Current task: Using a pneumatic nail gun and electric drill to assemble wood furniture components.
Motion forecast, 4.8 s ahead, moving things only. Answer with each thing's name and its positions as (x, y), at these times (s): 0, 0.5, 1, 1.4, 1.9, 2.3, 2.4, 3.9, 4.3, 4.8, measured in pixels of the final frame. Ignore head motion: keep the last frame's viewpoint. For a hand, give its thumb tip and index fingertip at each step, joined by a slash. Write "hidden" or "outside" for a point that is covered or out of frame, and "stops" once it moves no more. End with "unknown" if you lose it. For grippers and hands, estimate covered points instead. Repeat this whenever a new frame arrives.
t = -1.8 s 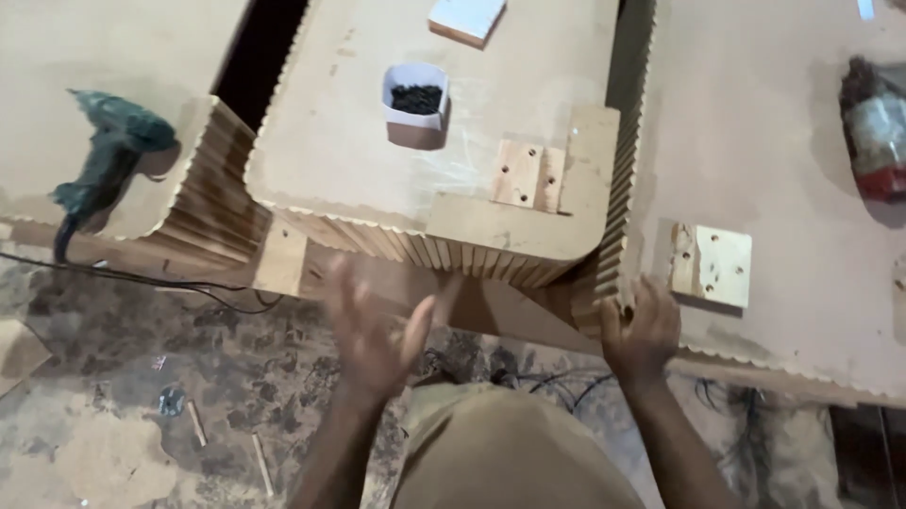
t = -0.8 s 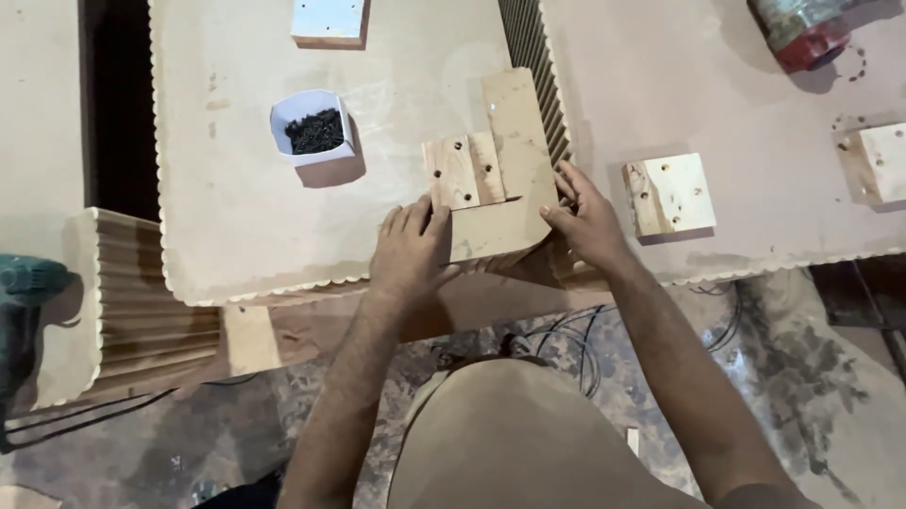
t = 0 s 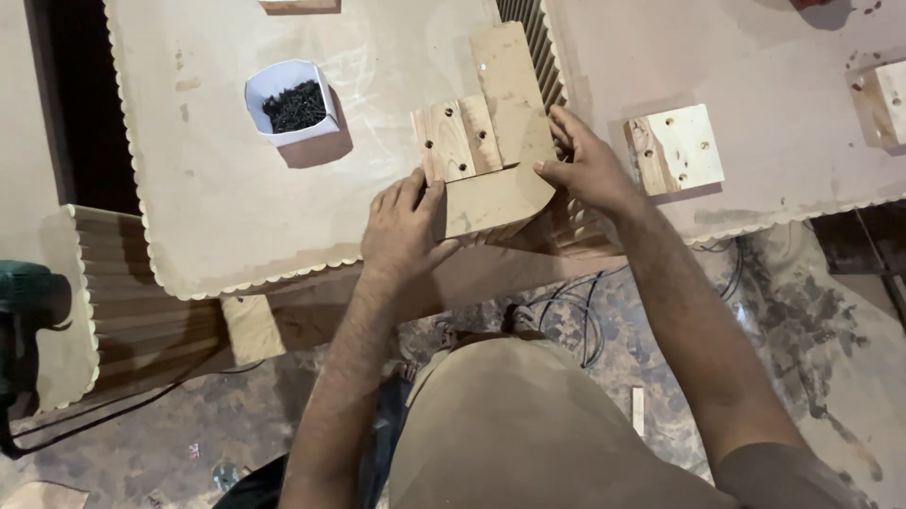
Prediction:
L-shaped wooden corner template: (521, 184) (521, 179) (525, 178) (522, 204) (554, 216) (547, 220) (548, 220) (527, 203) stops
red and grey pneumatic nail gun: (818, 4) (818, 4) (818, 4) (818, 4) outside outside outside (303, 129) (314, 143) (310, 162)
left hand: (454, 246)/(437, 179) (453, 244)/(435, 177) (456, 244)/(436, 177) (447, 264)/(432, 196) (473, 271)/(452, 210) (470, 281)/(449, 218) (472, 284)/(450, 221) (466, 264)/(449, 201) (469, 262)/(451, 200) (474, 262)/(456, 195)
right hand: (537, 164)/(554, 104) (533, 163)/(550, 97) (538, 165)/(553, 93) (743, 86)/(755, 32) (873, 16)/outside (855, 17)/outside (850, 15)/outside (574, 98)/(552, 63) (553, 108)/(556, 80) (514, 101)/(512, 62)

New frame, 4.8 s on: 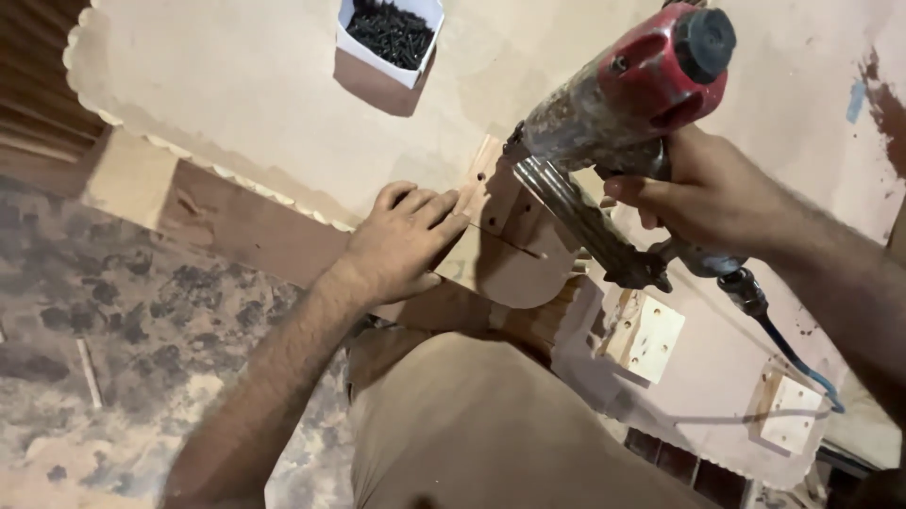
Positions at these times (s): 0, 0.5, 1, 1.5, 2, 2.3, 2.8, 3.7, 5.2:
L-shaped wooden corner template: (535, 276) (512, 283) (522, 281) (530, 280) (513, 269) (505, 272) (532, 282) (366, 245) (321, 191)
red and grey pneumatic nail gun: (616, 127) (577, 199) (645, 219) (646, 235) (733, 239) (720, 251) (703, 230) (771, 313) (771, 313)
left hand: (431, 282)/(465, 214) (409, 274)/(428, 203) (407, 267)/(426, 201) (420, 266)/(434, 195) (417, 269)/(445, 188) (414, 270)/(443, 192) (414, 285)/(445, 209) (338, 193)/(315, 132) (340, 92)/(338, 37)
right hand: (605, 185)/(613, 152) (584, 256)/(584, 241) (640, 282)/(623, 236) (637, 292)/(623, 259) (709, 276)/(737, 263) (682, 283)/(729, 238) (657, 268)/(692, 229) (434, 289)/(465, 254) (436, 294)/(453, 251)

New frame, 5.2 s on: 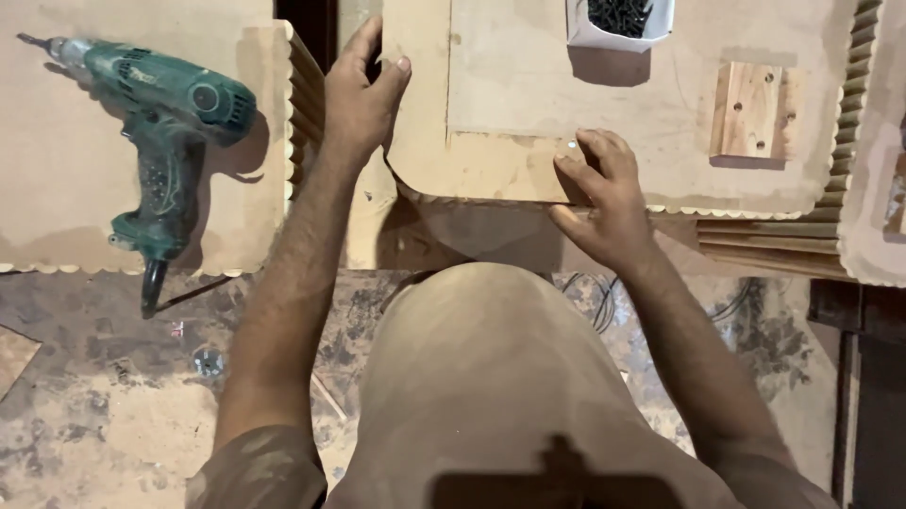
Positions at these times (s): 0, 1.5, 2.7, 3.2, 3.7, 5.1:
L-shaped wooden corner template: (422, 158) (435, 151) (430, 184) (454, 169) (457, 165) (471, 165)
pale square wood block with four holes: outside outside outside (569, 85) (534, 106) (524, 98)
left hand: (404, 63)/(383, 14) (442, 69)/(402, 4) (445, 100)/(402, 41) (463, 77)/(417, 22) (470, 74)/(422, 15) (493, 94)/(432, 9)
right hand: (556, 210)/(558, 162) (567, 214)/(567, 171) outside (516, 36)/(573, 42) (486, 48)/(547, 61) (617, 221)/(635, 161)

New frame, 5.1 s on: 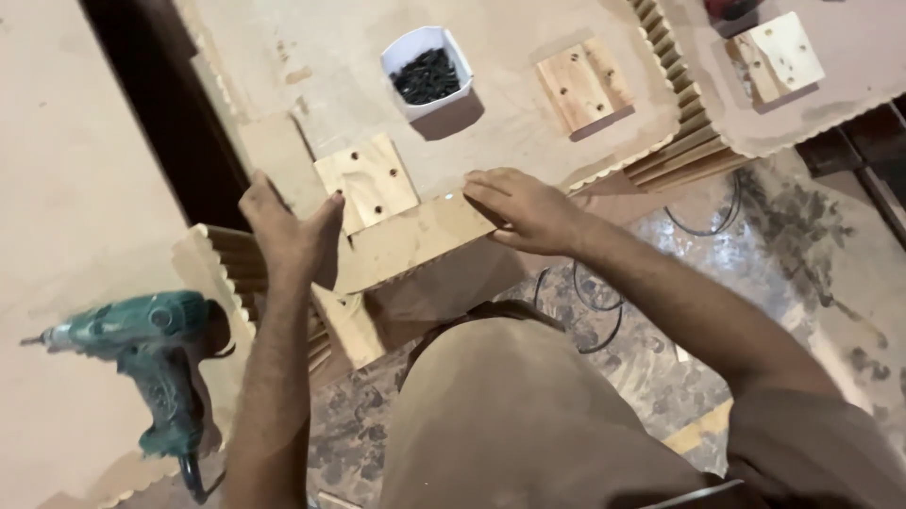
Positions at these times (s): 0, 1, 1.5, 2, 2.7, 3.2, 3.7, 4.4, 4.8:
L-shaped wooden corner template: (347, 266) (339, 287) (347, 287) (367, 263) (371, 256) (367, 258) (368, 257) (369, 259) (362, 265)
left hand: (339, 200)/(258, 172) (326, 230)/(247, 202) (323, 240)/(256, 221) (346, 266)/(275, 252) (388, 290)/(286, 264) (384, 287)/(290, 264) (383, 292)/(292, 263) (382, 292)/(293, 265) (335, 256)/(260, 237)
right hand: (496, 236)/(469, 187) (493, 253)/(462, 206) (496, 252)/(461, 197) (499, 234)/(457, 173) (507, 220)/(473, 150) (500, 216)/(470, 154) (500, 220)/(458, 161) (498, 223)/(458, 171) (493, 231)/(459, 162)

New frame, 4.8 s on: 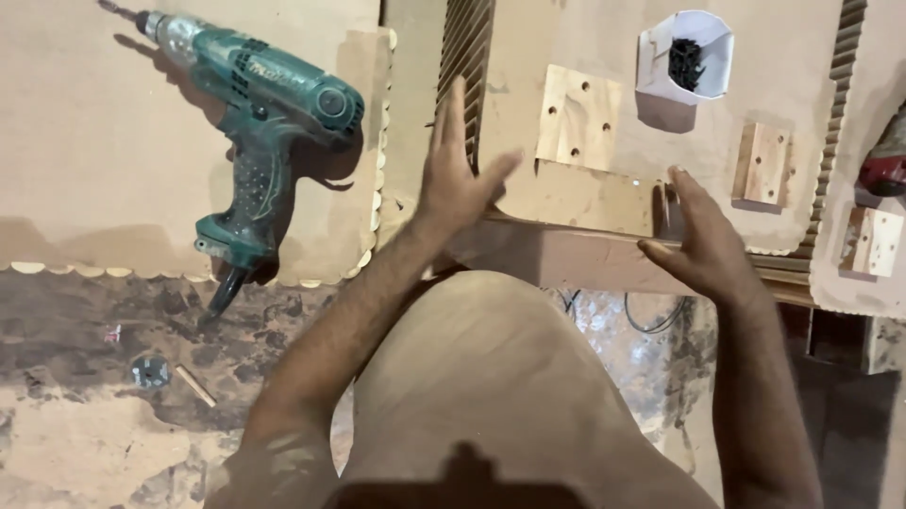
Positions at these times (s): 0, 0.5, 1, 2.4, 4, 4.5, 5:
L-shaped wooden corner template: (518, 187) (512, 188) (511, 183) (521, 206) (520, 220) (530, 221) (530, 214)
pale square wood block with four holes: (579, 117) (582, 119) (583, 117) (583, 152) stops
left hand: (522, 163)/(459, 82) (515, 121)/(467, 57) (514, 121)/(469, 49) (502, 147)/(471, 81) (544, 163)/(481, 84) (554, 170)/(489, 89) (557, 158)/(497, 73)
right hand: (646, 245)/(680, 171) (592, 150)/(626, 103) (580, 139)/(637, 53) (637, 264)/(677, 210) unknown

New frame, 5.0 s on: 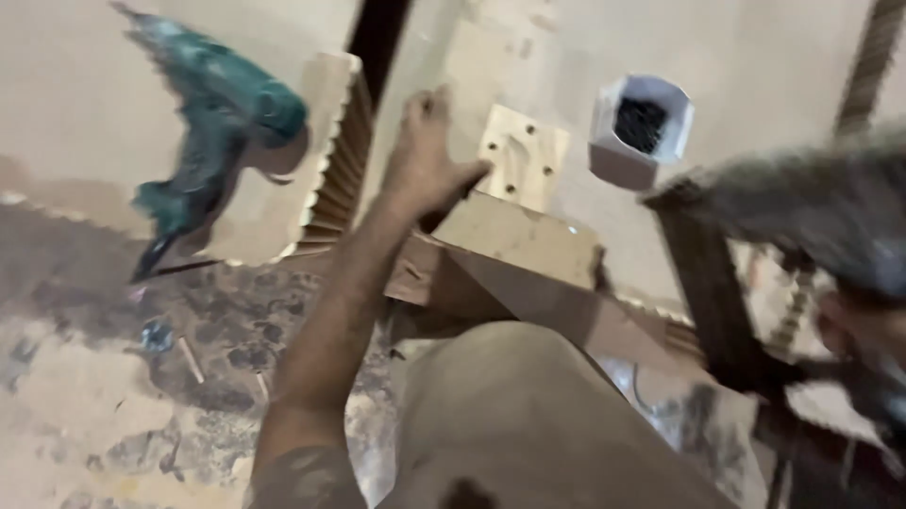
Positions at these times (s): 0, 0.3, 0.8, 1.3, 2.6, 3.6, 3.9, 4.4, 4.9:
L-shaped wooden corner template: (460, 223) (452, 228) (439, 222) (448, 218) (450, 213) (445, 220) (448, 217) (452, 231) (452, 231)
red and grey pneumatic nail gun: (807, 233) (701, 154) (617, 115) (655, 124) (661, 208) (640, 186) (731, 234) (698, 227) (719, 248)
left hand: (490, 174)/(444, 87) (490, 182)/(445, 94) (478, 185)/(443, 99) (480, 184)/(441, 102) (481, 180)/(438, 98) (460, 144)/(452, 99) (456, 145)/(445, 100) (413, 152)/(388, 100) (254, 195)/(198, 140)
right hand: (840, 302)/(830, 283) (678, 232)/(671, 189) (610, 172)/(606, 123) (647, 199)/(635, 134) (658, 283)/(648, 240) (648, 274)/(646, 256) (729, 306)/(738, 269) (671, 285)/(694, 237) (587, 287)/(620, 228)

